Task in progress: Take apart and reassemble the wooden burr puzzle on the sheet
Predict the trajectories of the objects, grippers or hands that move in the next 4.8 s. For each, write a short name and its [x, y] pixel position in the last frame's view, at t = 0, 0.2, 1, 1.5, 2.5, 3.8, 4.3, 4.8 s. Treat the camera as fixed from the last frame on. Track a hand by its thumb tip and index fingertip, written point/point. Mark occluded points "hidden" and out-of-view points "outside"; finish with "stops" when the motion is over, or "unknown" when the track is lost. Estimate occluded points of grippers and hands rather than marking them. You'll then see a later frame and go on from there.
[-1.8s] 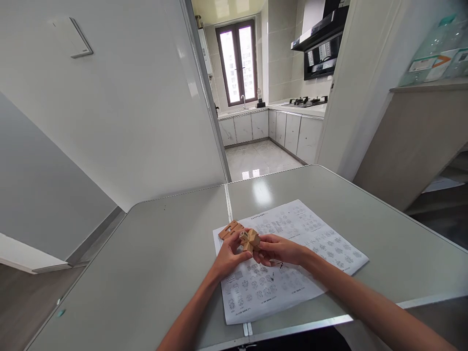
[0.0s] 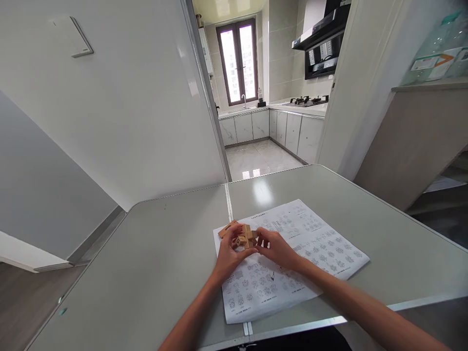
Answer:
left hand: [257, 251]/[246, 227] [256, 249]/[245, 226] [256, 255]/[250, 226] [255, 247]/[247, 226] [248, 238]/[251, 228] [243, 232]/[254, 236] [245, 234]/[243, 239] [248, 235]/[239, 239]
right hand: [253, 246]/[259, 245] [253, 246]/[261, 246] [254, 248]/[247, 248] [251, 242]/[252, 240] [252, 246]/[247, 229] [254, 235]/[251, 234] [254, 238]/[252, 238] [252, 251]/[255, 254]

